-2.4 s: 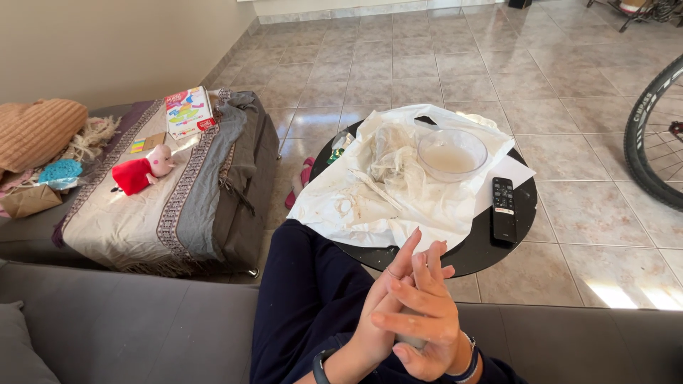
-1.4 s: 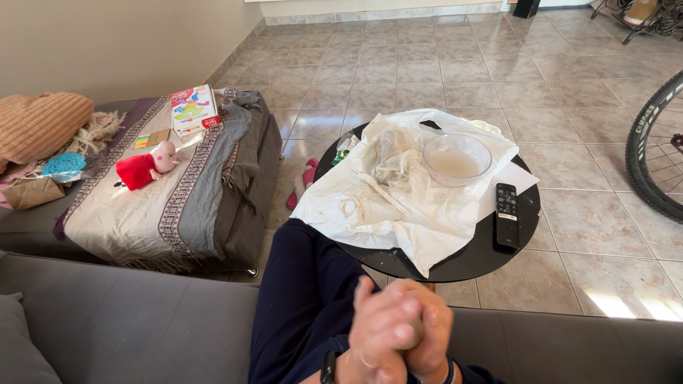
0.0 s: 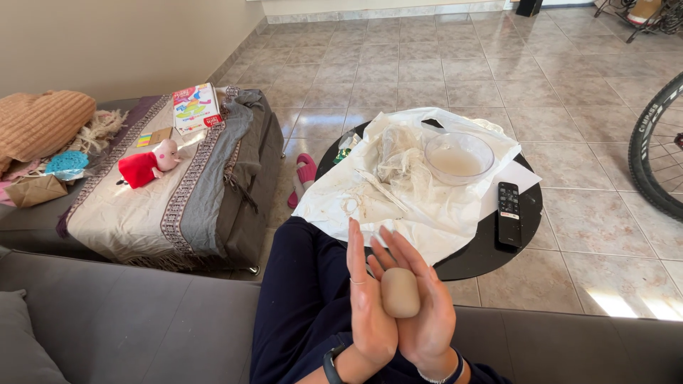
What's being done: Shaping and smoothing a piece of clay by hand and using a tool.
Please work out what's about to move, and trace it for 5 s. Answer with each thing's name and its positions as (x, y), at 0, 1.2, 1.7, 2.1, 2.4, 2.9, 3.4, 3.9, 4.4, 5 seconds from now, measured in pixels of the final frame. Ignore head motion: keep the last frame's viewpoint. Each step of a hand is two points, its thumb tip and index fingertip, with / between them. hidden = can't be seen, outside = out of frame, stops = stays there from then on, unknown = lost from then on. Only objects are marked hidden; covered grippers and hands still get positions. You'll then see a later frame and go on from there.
gray-beige clay lump: (400, 292) (394, 289) (401, 308) (400, 311) (393, 297) (414, 318) (398, 298) (384, 289) (400, 290) (378, 287)
left hand: (359, 286)/(353, 229) (382, 256)/(393, 265) (364, 250)/(406, 225) (368, 259)/(411, 241) (362, 260)/(397, 244) (363, 252)/(405, 223) (367, 258)/(404, 256) (351, 258)/(368, 270) (359, 257)/(378, 224) (356, 260)/(376, 261)
right hand: (430, 267)/(396, 231) (450, 297)/(411, 284) (380, 295)/(376, 290) (385, 307)/(374, 296) (398, 315)/(385, 301) (389, 309)/(377, 296) (402, 303)/(390, 278) (399, 300)/(383, 272) (399, 271)/(389, 271) (400, 283)/(387, 268)

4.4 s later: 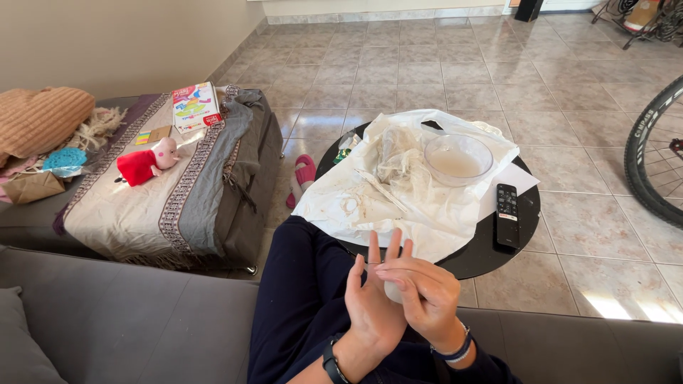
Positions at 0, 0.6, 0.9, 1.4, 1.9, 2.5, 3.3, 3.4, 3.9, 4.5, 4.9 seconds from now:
gray-beige clay lump: (398, 290) (376, 287) (377, 288) (379, 290) (380, 292) (420, 297) (386, 309) (378, 306) (393, 309) (440, 309) (403, 282)
left hand: (357, 257)/(376, 225) (354, 260)/(374, 261) (357, 261)/(387, 233) (356, 250)/(417, 232) (350, 260)/(376, 260) (367, 287)/(380, 228) (365, 257)/(400, 235) (345, 254)/(376, 228) (354, 260)/(374, 221) (436, 341)/(457, 260) (389, 282)/(429, 263)
right hand: (397, 271)/(387, 270) (398, 283)/(385, 267) (367, 303)/(359, 273) (400, 304)/(397, 301) (403, 318)/(385, 282) (443, 279)/(407, 273) (389, 305)/(373, 246) (384, 313)/(366, 246) (404, 322)/(392, 243) (516, 291)/(518, 231) (497, 283)/(487, 242)

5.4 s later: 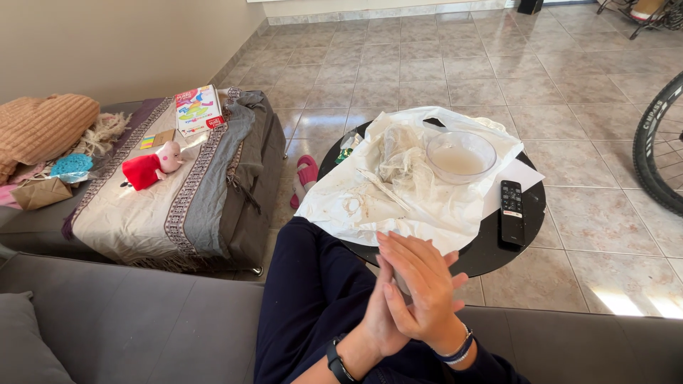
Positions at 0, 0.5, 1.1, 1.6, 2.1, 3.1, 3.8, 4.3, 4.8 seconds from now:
gray-beige clay lump: (404, 284) (440, 280) (405, 288) (379, 295) (386, 302) (379, 296) (402, 314) (390, 305) (398, 308)
left hand: (372, 248)/(435, 237) (376, 253)/(428, 240) (354, 254)/(392, 239) (353, 255)/(379, 254) (349, 249)/(380, 216) (359, 255)/(370, 272) (354, 256)/(391, 229) (373, 257)/(385, 275) (339, 253)/(374, 219)
right hand: (388, 284)/(386, 248) (461, 259)/(441, 258) (388, 310)/(371, 288) (382, 307)/(367, 279) (377, 303)/(357, 287) (404, 311)/(389, 281) (402, 300)/(387, 296) (401, 328)/(386, 300) (372, 296)/(370, 287)

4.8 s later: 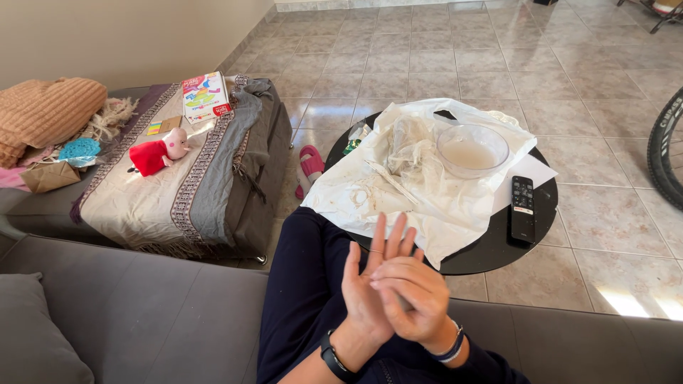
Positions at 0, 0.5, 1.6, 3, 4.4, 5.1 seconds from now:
gray-beige clay lump: (406, 302) (402, 296) (454, 296) (500, 294) (475, 291) (411, 261)
left hand: (347, 245)/(383, 212) (366, 255)/(396, 255) (394, 280)/(401, 226) (391, 245)/(404, 187) (423, 302)/(461, 246) (373, 217)/(397, 224)
right hand: (379, 289)/(377, 280) (398, 297)/(392, 278) (501, 277)/(460, 251) (572, 294)/(519, 269) (516, 265)/(476, 284) (517, 274)/(504, 211)

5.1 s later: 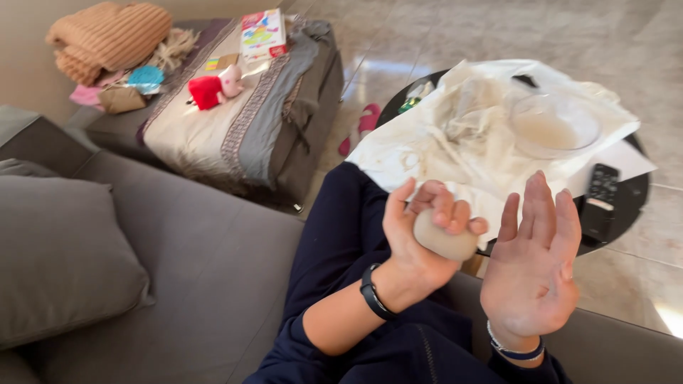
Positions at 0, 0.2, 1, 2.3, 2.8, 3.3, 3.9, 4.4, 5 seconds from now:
gray-beige clay lump: (445, 235) (464, 250) (492, 277) (398, 272) (392, 262) (394, 263) (395, 268) stops
left hand: (409, 183)/(435, 194) (435, 193)/(468, 166) (485, 270)/(500, 249) (396, 247)/(417, 229) (389, 246)/(409, 226) (390, 250)/(410, 232) stops
right hand: (571, 265)/(567, 193) (520, 230)/(518, 187) (507, 286)/(587, 206) (598, 190)/(587, 181) (584, 189)/(587, 176) (577, 192)/(581, 179) (572, 189)/(575, 185) (568, 193)/(579, 180) (569, 189)/(574, 177)

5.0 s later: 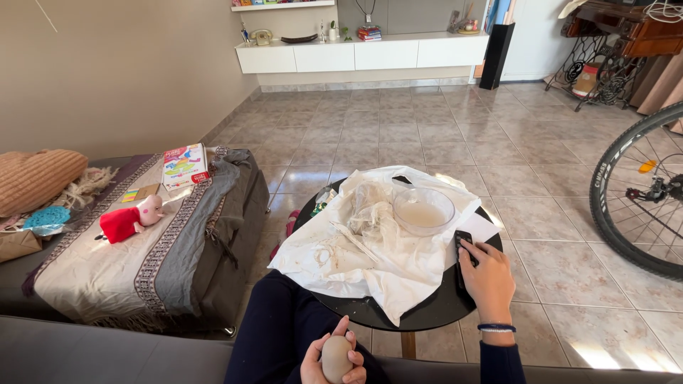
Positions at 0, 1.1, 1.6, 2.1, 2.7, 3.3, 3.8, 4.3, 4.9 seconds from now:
gray-beige clay lump: (336, 358) (393, 333) (403, 343) (400, 344) (391, 335) (426, 307) (400, 331) (412, 348) (431, 322)
left hand: (327, 338)/(345, 318) (371, 308)/(401, 292) (431, 382)/(400, 295) (425, 376)/(398, 297) (410, 361)/(384, 291) (413, 382)/(373, 282) (399, 369)/(409, 304) outside/(400, 310) (369, 383)/(340, 285)
right hand: (462, 252)/(464, 241) (372, 362)/(382, 288) (420, 321)/(399, 306) (420, 332)/(398, 310) (440, 301)/(410, 265) (436, 265)/(418, 289) (415, 281)/(374, 266) (465, 331)/(423, 280) (450, 287)/(441, 309)

